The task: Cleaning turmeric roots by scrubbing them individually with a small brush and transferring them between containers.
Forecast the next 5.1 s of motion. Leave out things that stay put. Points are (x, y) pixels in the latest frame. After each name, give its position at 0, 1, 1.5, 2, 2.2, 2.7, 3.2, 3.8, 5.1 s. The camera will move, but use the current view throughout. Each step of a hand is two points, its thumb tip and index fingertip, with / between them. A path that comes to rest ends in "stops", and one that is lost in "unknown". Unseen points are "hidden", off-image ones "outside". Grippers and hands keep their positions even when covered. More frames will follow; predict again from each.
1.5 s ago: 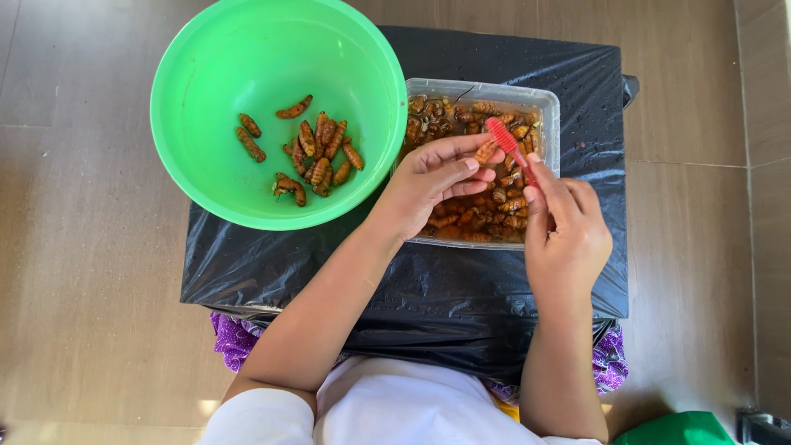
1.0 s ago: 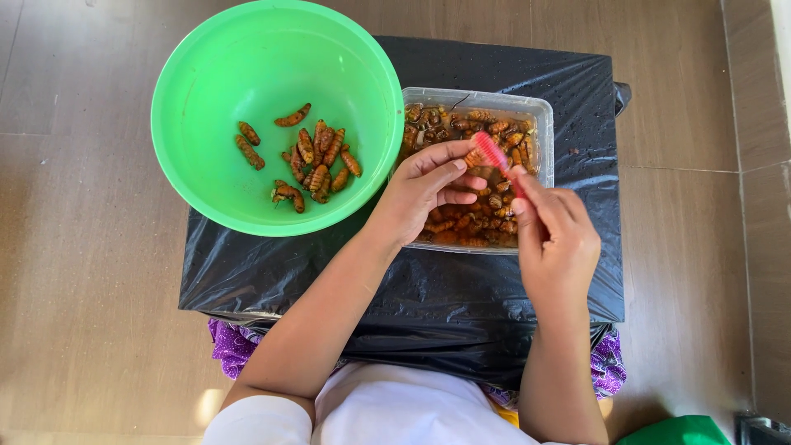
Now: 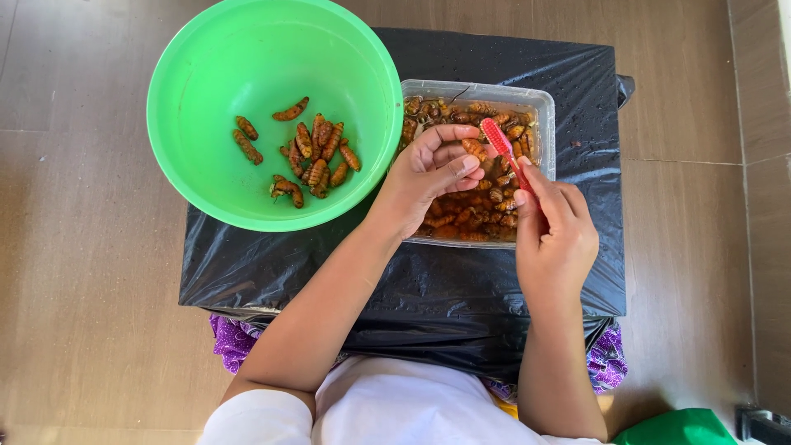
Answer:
red toothbrush: (515, 166) (525, 182) (501, 184) (515, 161) (497, 180) (505, 175) (519, 163) (503, 178) (502, 177)
left hand: (474, 159)/(472, 133) (473, 176)/(478, 157) (464, 153)/(481, 132) (469, 160)/(475, 135) (466, 152)/(476, 126) (475, 165)/(482, 141) (464, 154)/(485, 140) (458, 144)/(482, 134) (476, 167)/(468, 147)
right hand: (524, 190)/(524, 164) (535, 199)/(536, 183) (513, 199)/(514, 183) (525, 176)/(529, 158) (507, 191)/(509, 174) (513, 187)/(516, 171) (529, 177)/(530, 160) (510, 188)/(512, 174) (510, 191)/(512, 177)

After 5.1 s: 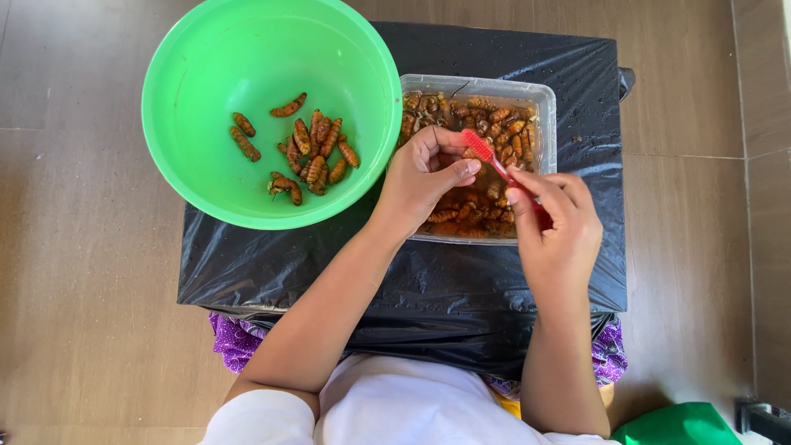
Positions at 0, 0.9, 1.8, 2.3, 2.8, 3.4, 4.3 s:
red toothbrush: (504, 173) (527, 161) (515, 180) (500, 179) (508, 173) (526, 161) (508, 170)
left hand: (478, 163)/(470, 142) (481, 159)/(478, 141) (481, 159)/(477, 143) (468, 144)/(489, 148) (461, 144)/(480, 144) (464, 149)/(486, 138) (470, 151)/(487, 138)
right hand: (512, 186)/(515, 172) (540, 177)/(540, 163) (523, 189)/(523, 178) (509, 189)/(513, 177) (515, 185)/(520, 169) (534, 174)/(536, 158) (515, 181)/(518, 166)

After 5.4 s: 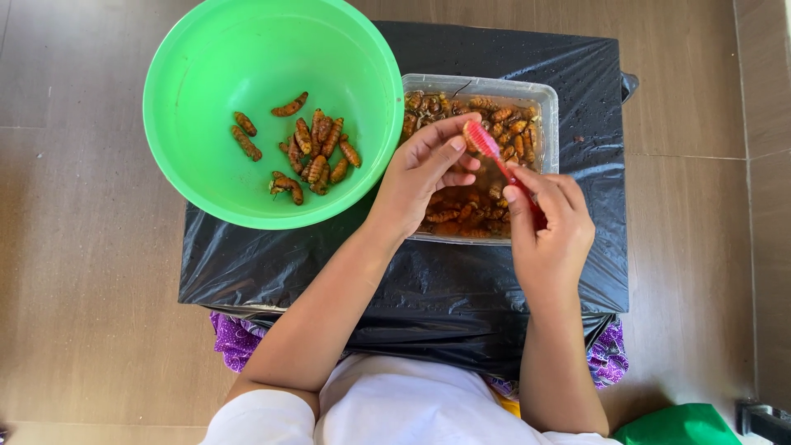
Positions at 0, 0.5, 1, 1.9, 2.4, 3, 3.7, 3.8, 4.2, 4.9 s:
red toothbrush: (504, 168) (508, 173) (515, 165) (522, 157) (518, 168) (512, 182) (530, 155) (519, 165) (494, 173) (512, 157)
small orange turmeric root: (472, 141) (477, 148) (487, 155) (490, 150) (482, 152) (462, 144) (472, 161) (472, 159) (472, 152) (473, 136)
left hand: (461, 141)/(473, 122) (479, 157)/(481, 130) (482, 165)/(486, 137) (482, 160)/(489, 137) (479, 159)/(483, 122) (484, 159)/(467, 105) (473, 179)/(479, 149) (447, 178)/(460, 162) (450, 156)/(459, 148) (468, 153)/(454, 81)
right hand: (511, 184)/(516, 171) (513, 189)/(519, 175) (521, 181)/(527, 167) (528, 176)/(534, 162) (526, 184)/(529, 170) (518, 200)/(524, 186) (539, 174)/(542, 159) (530, 187)/(530, 168) (511, 193)/(510, 183) (517, 185)/(523, 161)

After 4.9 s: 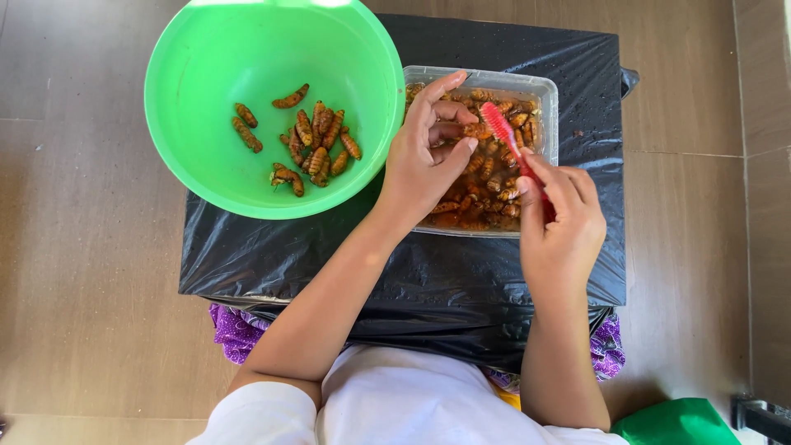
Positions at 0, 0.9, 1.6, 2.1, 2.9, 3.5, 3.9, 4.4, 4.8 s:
red toothbrush: (517, 152) (512, 157) (506, 153) (527, 146) (492, 147) (495, 142) (513, 131) (513, 128) (521, 125)
left hand: (472, 148)/(458, 75) (462, 138)/(458, 68) (457, 134)/(483, 108) (473, 142)/(488, 111) (343, 123)/(344, 114) (355, 113)/(367, 110) (445, 126)/(446, 113) (457, 129)/(470, 125) (440, 159)/(472, 132)
right hand: (522, 181)/(528, 157) (518, 182)/(526, 159) (518, 170)/(520, 148) (532, 167)/(535, 144) (497, 176)/(497, 148) (501, 172)/(504, 145) (522, 179)/(520, 141) (521, 174)/(520, 140) (527, 173)/(529, 137)

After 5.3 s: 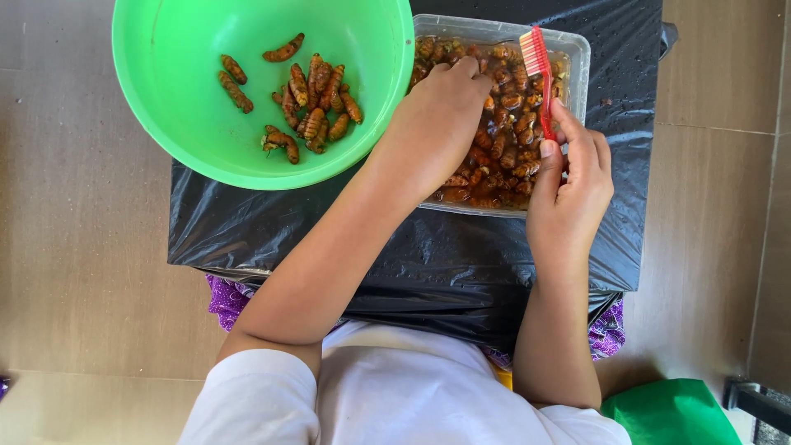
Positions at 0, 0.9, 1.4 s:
red toothbrush: (546, 91) (549, 110) (539, 119)
left hand: (454, 99)/(476, 109) (477, 104)/(490, 79) (476, 109)/(498, 85)
right hand: (557, 135)/(558, 99) (558, 144)/(561, 111) (553, 154)/(559, 126)

